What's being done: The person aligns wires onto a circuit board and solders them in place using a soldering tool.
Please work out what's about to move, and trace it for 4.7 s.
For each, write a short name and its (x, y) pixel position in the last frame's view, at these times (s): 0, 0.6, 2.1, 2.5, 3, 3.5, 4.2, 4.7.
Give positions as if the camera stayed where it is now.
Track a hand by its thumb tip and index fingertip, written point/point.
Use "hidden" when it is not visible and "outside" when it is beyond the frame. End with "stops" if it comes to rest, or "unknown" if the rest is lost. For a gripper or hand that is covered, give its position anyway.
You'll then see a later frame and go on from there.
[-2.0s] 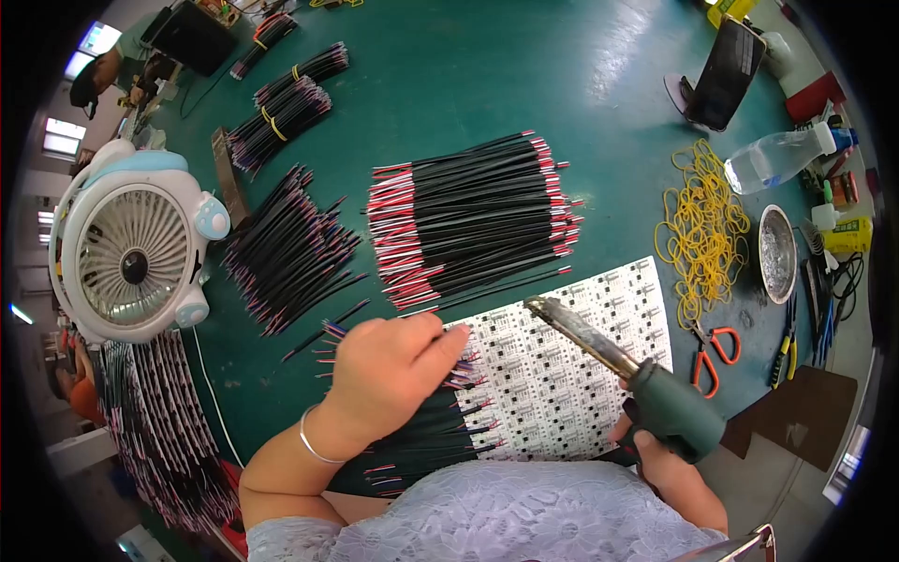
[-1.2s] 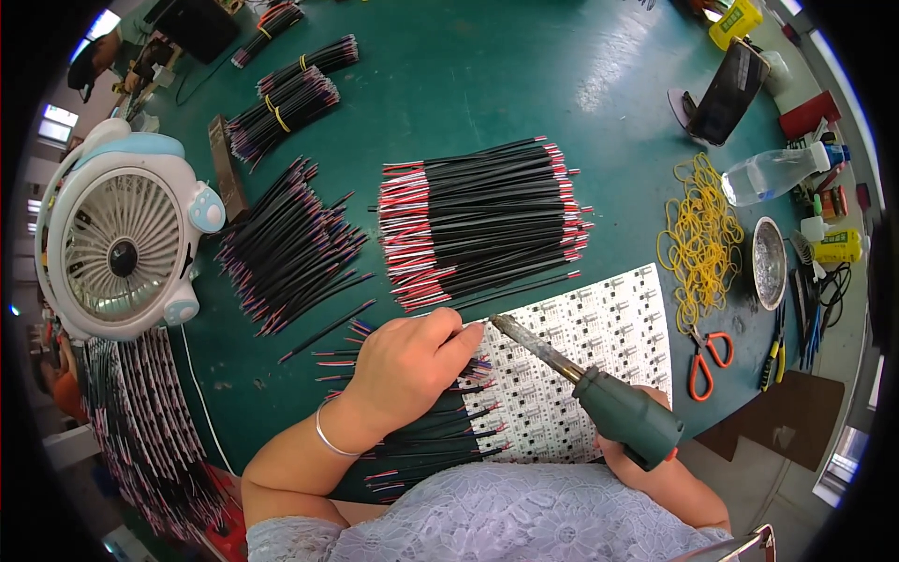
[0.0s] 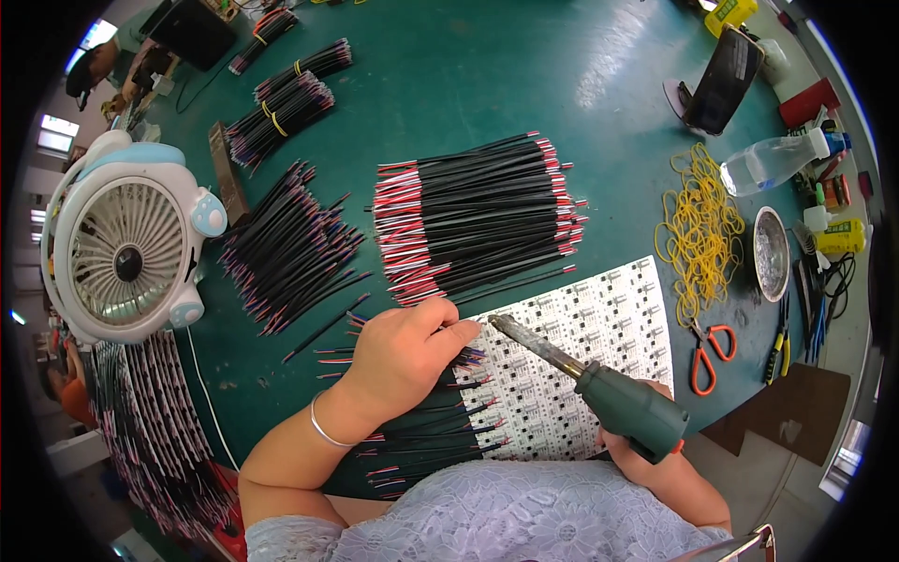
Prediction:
green soldering gun: (614, 398) (603, 400) (608, 413) (630, 414) (609, 415) (664, 411) (617, 430) (607, 430)
handful of black wires with purple tips: (414, 341) (414, 343) (421, 369) (422, 369) (421, 375) (423, 382) (424, 398) (423, 396)
left hand: (447, 341)/(471, 327) (456, 350)/(470, 331) (461, 367)/(480, 349) (460, 365)/(477, 348) (461, 372)/(480, 353) (463, 386)/(479, 367) (457, 392)/(486, 369) (450, 396)/(481, 367)
right hand: (596, 438)/(593, 412) (591, 444)/(590, 414) (602, 442)/(596, 417) (608, 442)/(608, 421) (604, 445)/(597, 424) (632, 438)/(638, 404) (609, 455)/(610, 427) (603, 455)/(602, 436)

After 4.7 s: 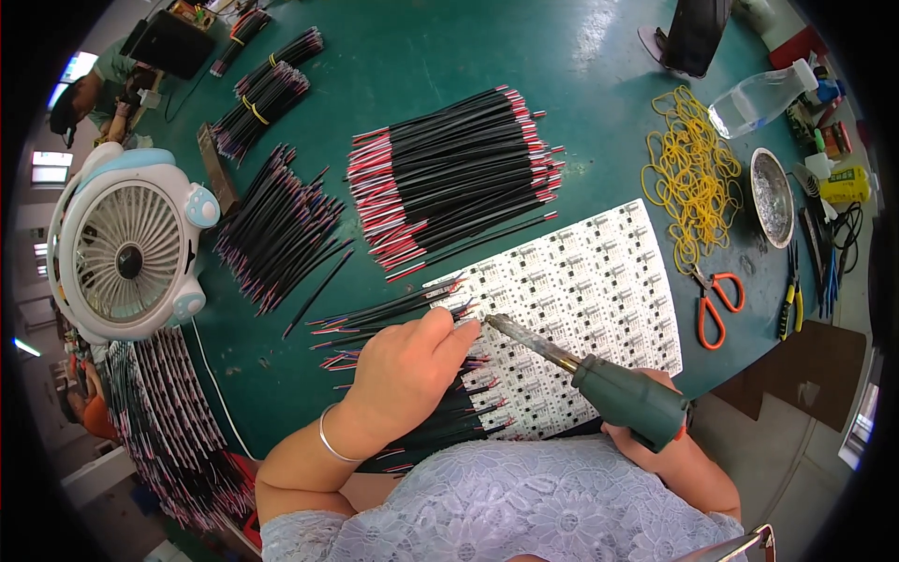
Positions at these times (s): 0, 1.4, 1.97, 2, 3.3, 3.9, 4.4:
green soldering gun: (611, 389) (676, 385) (631, 408) (631, 407) (632, 417) (615, 410) (674, 398)
handful of black wires with purple tips: (414, 361) (413, 366) (423, 382) (424, 381) (423, 381) (427, 383) (430, 389)
left hand: (444, 360)/(471, 327) (461, 360)/(480, 334) (463, 372)/(475, 354) (461, 372)/(474, 354) (466, 370)/(477, 352) (465, 374)/(482, 355) (472, 377)/(488, 355)
right hand: (609, 417)/(606, 395) (649, 423)/(635, 388) (617, 440)/(613, 408) (617, 439)/(614, 405) (612, 438)/(608, 424) (610, 439)/(605, 421) (649, 439)/(640, 383)

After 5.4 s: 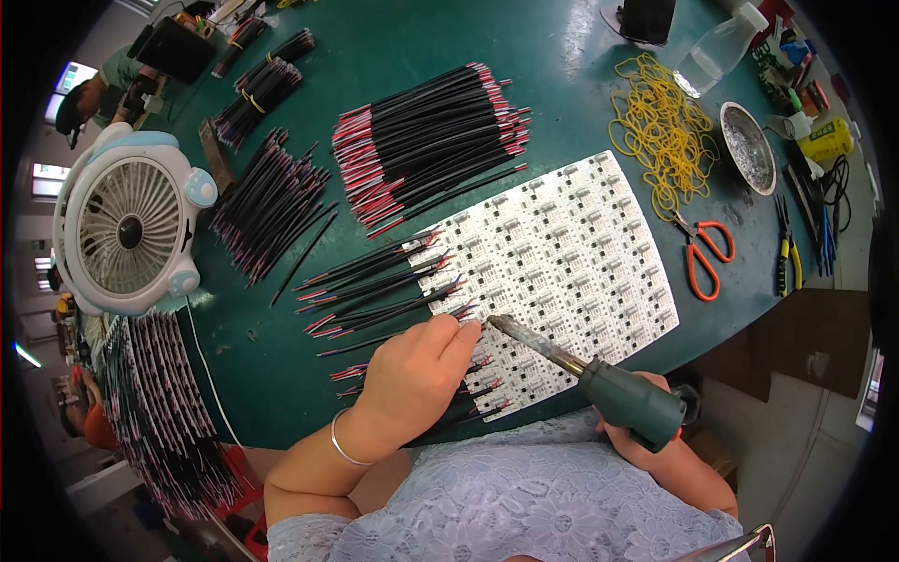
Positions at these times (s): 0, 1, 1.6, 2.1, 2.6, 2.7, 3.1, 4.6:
green soldering gun: (615, 393) (618, 398) (640, 405) (629, 407) (613, 414) (629, 415) (627, 413) (706, 271)
left hand: (455, 351)/(472, 330) (452, 352)/(471, 331) (456, 360)/(474, 340) (465, 370)/(481, 356) (472, 373)/(486, 354) (470, 374)/(484, 355) (465, 372)/(482, 357) (294, 210)/(289, 194)
right hand: (608, 412)/(598, 398) (608, 414)/(603, 400) (599, 432)/(601, 409) (614, 426)/(609, 413) (605, 431)/(597, 417) (610, 432)/(605, 414) (613, 431)/(608, 413) (699, 302)/(682, 263)

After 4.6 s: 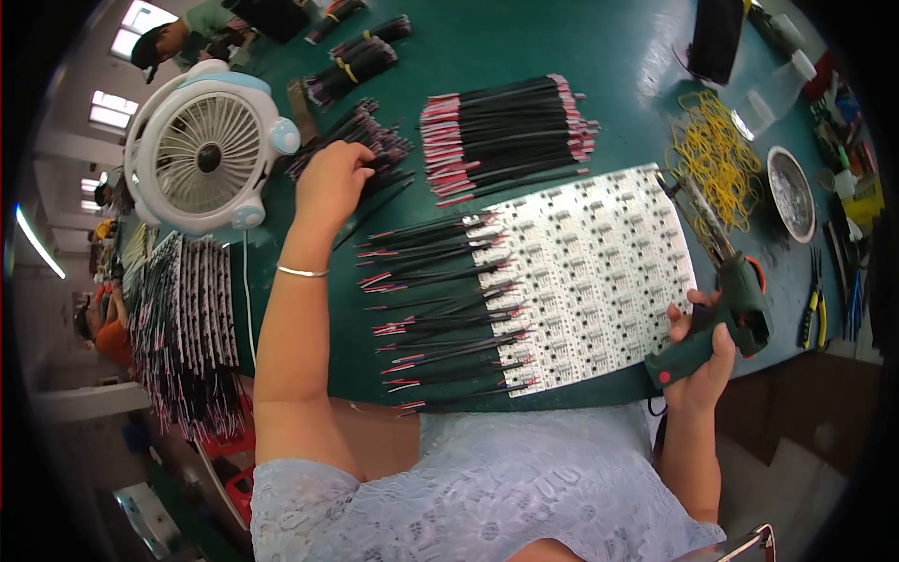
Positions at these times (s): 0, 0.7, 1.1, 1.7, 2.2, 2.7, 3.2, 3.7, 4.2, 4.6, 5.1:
green soldering gun: (733, 298) (685, 421) (644, 436) (633, 436) (640, 434) (648, 441) (686, 422) (688, 437) (647, 453) (640, 449) (656, 452)
single black wire: (371, 214) (371, 214) (371, 214) (371, 214) (371, 214) (371, 214) (362, 220) (374, 247) (463, 378) stops
single black wire: (368, 163) (451, 361) (453, 360) (452, 358) (456, 356) (446, 360) (453, 369) hidden hidden hidden hidden
left hand: (365, 174)/(364, 158) (490, 369)/(513, 357) (489, 369)/(515, 358) (491, 365)/(515, 356) (500, 362)/(517, 355) (489, 375)/(512, 360) (385, 201)/(381, 192) (383, 232)/(385, 220) (508, 391)/(523, 374) stops
right hand: (723, 326)/(713, 288) (666, 450)/(666, 402) (622, 456)/(627, 433) (620, 457)/(619, 437) (624, 449)/(624, 437) (615, 463)/(626, 435) (661, 455)/(661, 410) (660, 454)/(657, 433) (627, 476)/(625, 452) (623, 473)/(623, 452) (631, 474)/(630, 454)

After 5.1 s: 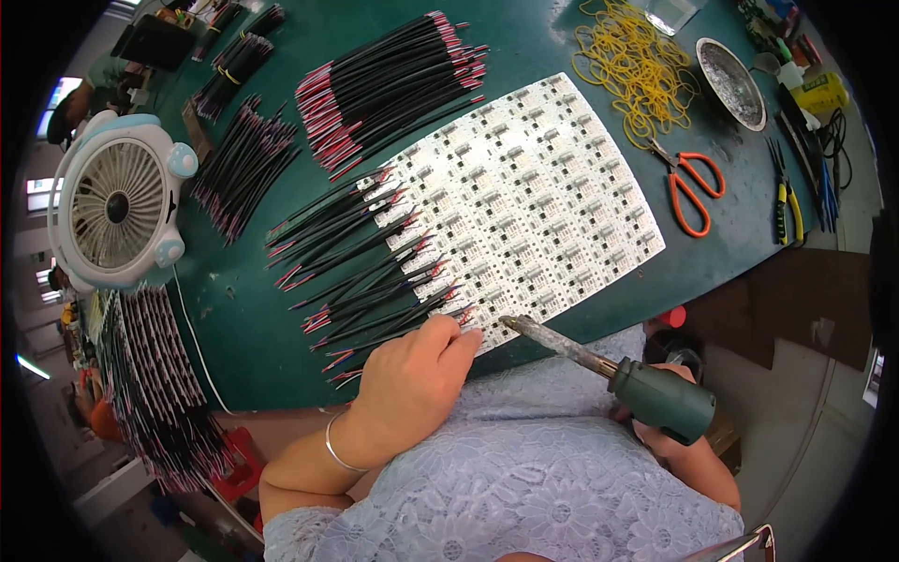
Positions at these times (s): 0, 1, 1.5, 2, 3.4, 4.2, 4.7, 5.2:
green soldering gun: (646, 389) (663, 381) (637, 373) (621, 371) (740, 211) (743, 205) (727, 188) hidden
handful of black wires with red and white tips: hidden hidden hidden hidden (387, 66) (352, 98) (316, 112) (362, 187)
left hand: (458, 354)/(473, 339) (464, 361)/(477, 343) (439, 338)/(458, 313) (450, 343)/(471, 319) (416, 41)/(422, 21) (435, 80)/(426, 58) (387, 68)/(374, 63) (448, 146)/(442, 135)
right hand: (625, 418)/(617, 397) (635, 403)/(632, 386) (619, 399)/(612, 386) (609, 395)/(603, 380) (737, 257)/(704, 206) (741, 246)/(711, 196) (723, 234)/(692, 185) (713, 181)/(698, 167)

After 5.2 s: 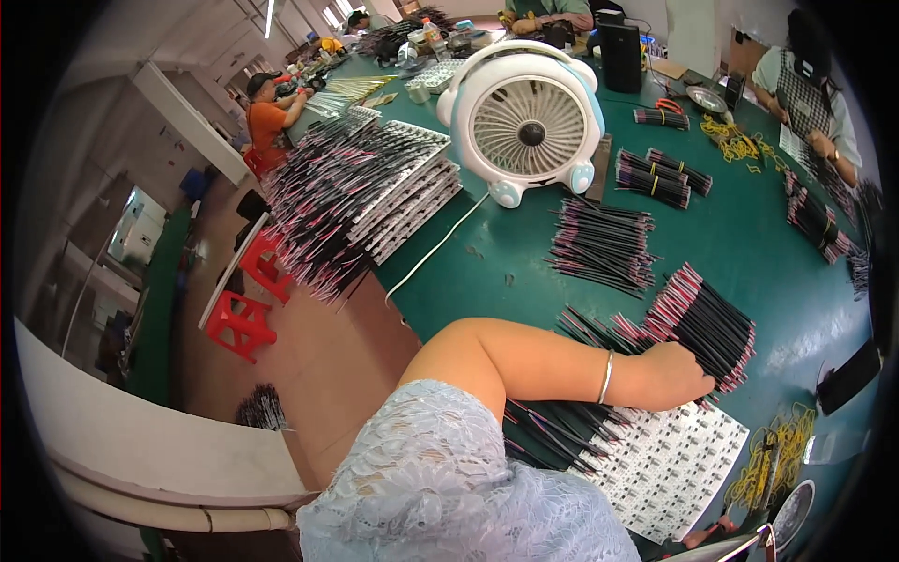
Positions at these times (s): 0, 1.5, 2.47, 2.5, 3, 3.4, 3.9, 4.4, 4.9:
green soldering gun: hidden (735, 502) (667, 510) (669, 509) (682, 511) (673, 508) (673, 517) (670, 517) (708, 517)
handful of black wires with red and white tips: (632, 348) (654, 314) (623, 367) (623, 367) (625, 366) (625, 366) (627, 364) (627, 363) (624, 375)
left hand: (681, 393)/(686, 385) (670, 357)/(691, 352) (643, 394)/(660, 392) (643, 394)/(660, 392) (640, 393)/(662, 393) (640, 393)/(662, 395) (642, 389)/(660, 395) (645, 393)/(658, 396) (635, 403)/(661, 396)
right hand: (724, 546)/(728, 534) (715, 510)/(725, 487) (639, 522)/(658, 502) (643, 521)/(662, 501) (655, 515)/(675, 499) (654, 517)/(667, 501) (649, 520)/(663, 505) (644, 523)/(668, 508) (690, 528)/(699, 501)

